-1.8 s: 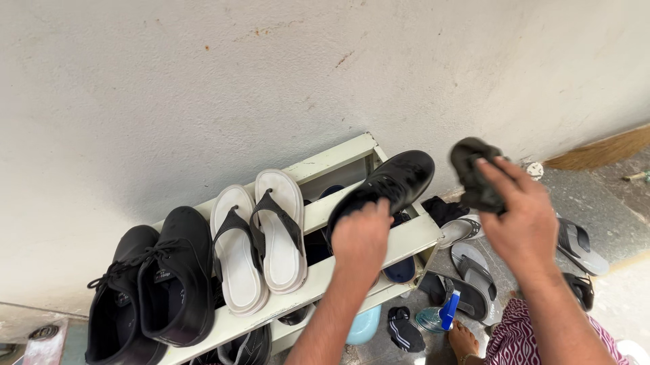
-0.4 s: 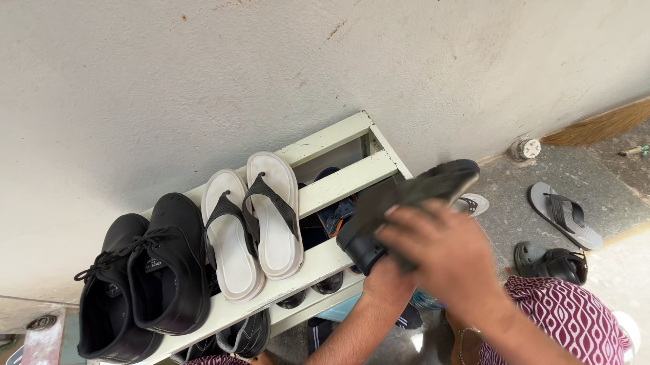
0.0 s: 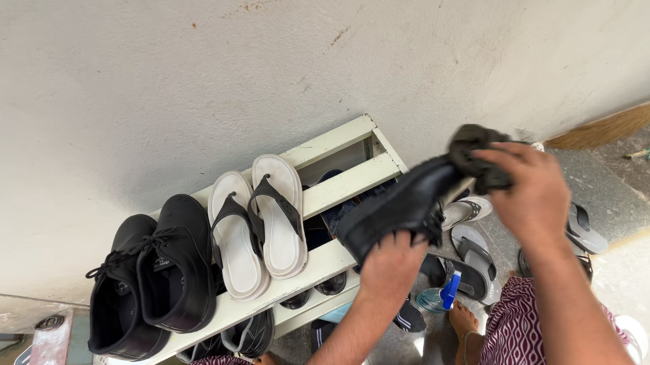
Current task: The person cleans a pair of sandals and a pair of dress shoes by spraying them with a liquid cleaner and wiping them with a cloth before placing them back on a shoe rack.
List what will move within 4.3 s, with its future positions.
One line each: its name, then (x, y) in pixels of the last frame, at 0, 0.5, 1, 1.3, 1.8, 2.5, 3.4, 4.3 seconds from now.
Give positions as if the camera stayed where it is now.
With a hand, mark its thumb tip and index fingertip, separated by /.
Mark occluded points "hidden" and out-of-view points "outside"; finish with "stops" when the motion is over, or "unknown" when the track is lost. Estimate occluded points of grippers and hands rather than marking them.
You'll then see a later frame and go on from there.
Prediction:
black lace-up dress shoe: (401, 208) (372, 151) (352, 173) (357, 175) (352, 160) (388, 178) (348, 148) (371, 222)
dark olive cloth: (479, 157) (412, 232) (482, 192) (512, 174) (428, 203) (559, 124) (419, 264) (439, 232)
left hand: (411, 251)/(413, 241) (371, 187)/(361, 177) (390, 205)/(375, 170) (369, 219)/(363, 200) (367, 183)/(376, 169) (357, 126)/(369, 102) (282, 147)/(309, 102) (384, 205)/(365, 213)
right hand: (491, 183)/(482, 154) (431, 254)/(397, 232) (485, 215)/(462, 176) (493, 199)/(489, 156) (412, 229)/(382, 199) (448, 187)/(418, 129) (423, 244)/(395, 222) (438, 251)/(427, 227)

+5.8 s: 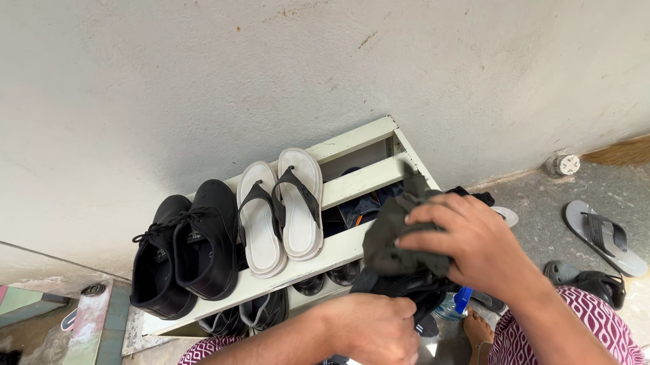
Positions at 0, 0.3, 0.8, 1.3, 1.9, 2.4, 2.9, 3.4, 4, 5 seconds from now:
black lace-up dress shoe: (406, 284) (394, 264) (307, 246) (178, 263) (236, 229) (279, 198) (271, 217) stops
dark olive cloth: (401, 233) (442, 190) (452, 188) (435, 184) stops
pair of white flip-flops with black straps: (280, 211) (280, 211) (280, 211) (280, 211) (300, 196) (385, 243) outside (329, 334) (288, 328) hidden
left hand: (396, 352)/(383, 339) (383, 361)/(369, 347) (329, 350)/(294, 360) (248, 338)/(229, 339) (291, 287)/(272, 302) (317, 226)/(300, 241) (296, 304)/(294, 294) (328, 342)/(317, 341) (289, 325)/(282, 320) (412, 362)/(399, 340)
right hand: (428, 250)/(407, 243) (459, 213)/(442, 194) (458, 199)/(468, 182) (340, 193)/(353, 188) (327, 180)/(335, 182) (432, 218)/(443, 220) (398, 356)/(421, 355) (341, 322)/(354, 320) (303, 312)/(308, 302) (405, 360)/(398, 331)

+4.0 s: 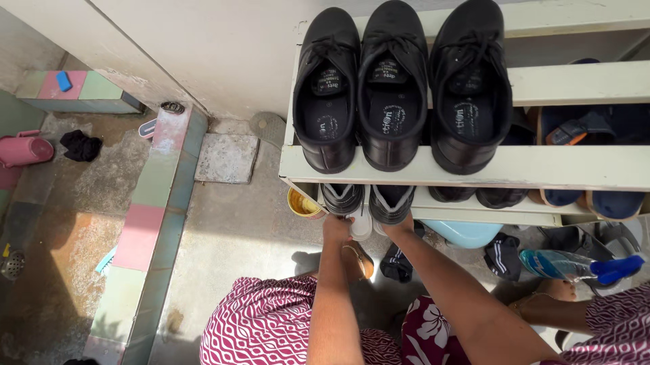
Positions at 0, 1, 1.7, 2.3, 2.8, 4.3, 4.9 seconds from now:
dark olive cloth: outside outside outside outside outside outside (584, 154)
spray bottle with blue nozzle: (574, 267) (574, 267) (574, 267) (574, 267) (574, 267) (574, 267) (595, 274)
left hand: (352, 215)/(344, 207) (516, 317)/(499, 286) outside outside outside outside outside
right hand: (373, 208)/(380, 201) (530, 320)/(525, 285) outside outside outside outside (551, 263)/(584, 251)

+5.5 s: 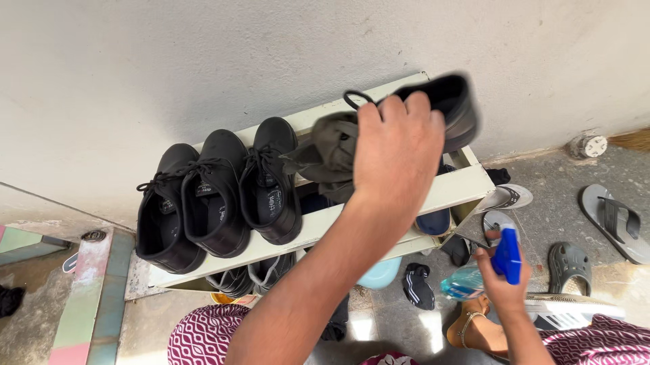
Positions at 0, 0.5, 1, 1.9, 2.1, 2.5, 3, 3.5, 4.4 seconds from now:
dark olive cloth: (327, 154) (339, 198) (354, 261) (376, 294) (384, 293) (392, 299) (388, 296) (386, 296) (370, 284)
black lace-up dress shoe: (421, 122) (390, 170) stops
spray bottle with blue nozzle: (482, 272) (515, 276) (435, 298) (467, 313) (479, 316) (479, 316) (420, 318) (469, 297) (404, 295)
left hand: (411, 150)/(414, 137) (402, 197)/(414, 174) (399, 277)/(393, 269) (398, 288)/(391, 281) (406, 288)/(399, 279) (413, 295)/(407, 286) (404, 301)/(401, 283) (403, 293)/(398, 284) (385, 272)/(376, 267)
right hand: (480, 253)/(488, 239) (509, 260)/(520, 234) (417, 287)/(419, 264) (462, 304)/(469, 290) (474, 305)/(485, 290) (472, 303)/(477, 292) (410, 318)/(409, 299) (460, 286)/(466, 272) (392, 311)/(394, 288)

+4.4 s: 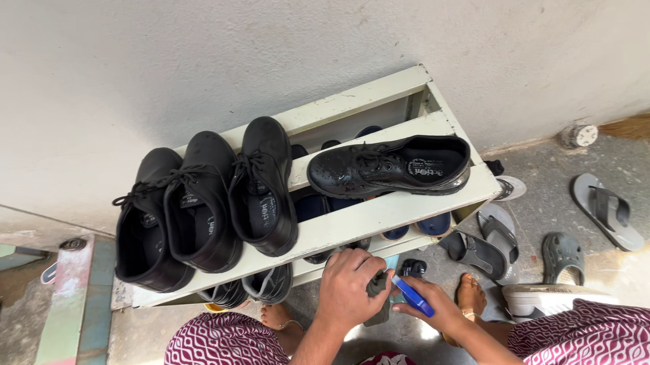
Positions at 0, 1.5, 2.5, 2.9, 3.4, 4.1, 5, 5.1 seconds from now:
dark olive cloth: (376, 289) (474, 237) (457, 166) (422, 182) (388, 210) (550, 170) (415, 160) (376, 179)
black lace-up dress shoe: (390, 167) (390, 167) (400, 178) (398, 179) (410, 170) (371, 161) (359, 165) (364, 160)
spray bottle with blue nozzle: (408, 296) (406, 315) stops
left hand: (390, 276)/(381, 271) (405, 230)/(376, 163) (388, 226)/(351, 183) (384, 230)/(352, 193) (376, 221)/(350, 189) (369, 211)/(369, 193) (355, 217)/(325, 168) (355, 221)/(329, 170)
right hand: (396, 312)/(396, 288) (478, 257)/(484, 216) (456, 184)/(467, 157) (414, 208)/(405, 175) (388, 232)/(379, 207) (547, 167)/(564, 154) (422, 192)/(400, 170) (398, 195)/(379, 167)

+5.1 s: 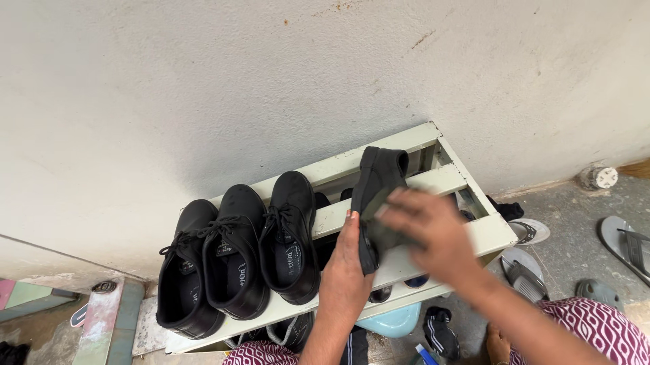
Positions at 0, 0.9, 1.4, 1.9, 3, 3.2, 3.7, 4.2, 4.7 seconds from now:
dark olive cloth: (391, 221) (407, 150) (378, 167) (352, 223) (362, 237) (374, 257) (385, 251) (506, 143) (419, 182)
black lace-up dress shoe: (378, 203) (382, 208) (377, 214) (375, 201) (366, 194) (351, 194) (358, 184) (415, 206) (392, 203)
left hand: (372, 260)/(346, 213) (381, 260)/(347, 218) (378, 262)/(347, 218) (379, 264)/(357, 235) (325, 235)/(343, 221) (305, 230)/(336, 220) (325, 235)/(339, 218) (367, 258)/(356, 223) (369, 246)/(352, 218)
right hand: (412, 235)/(393, 210) (414, 176)/(391, 164) (396, 180)/(371, 169) (363, 239)/(347, 235) (373, 249)/(357, 241) (385, 283)/(374, 276) (388, 279)/(379, 272) (514, 134)/(517, 113) (409, 217)/(401, 211)

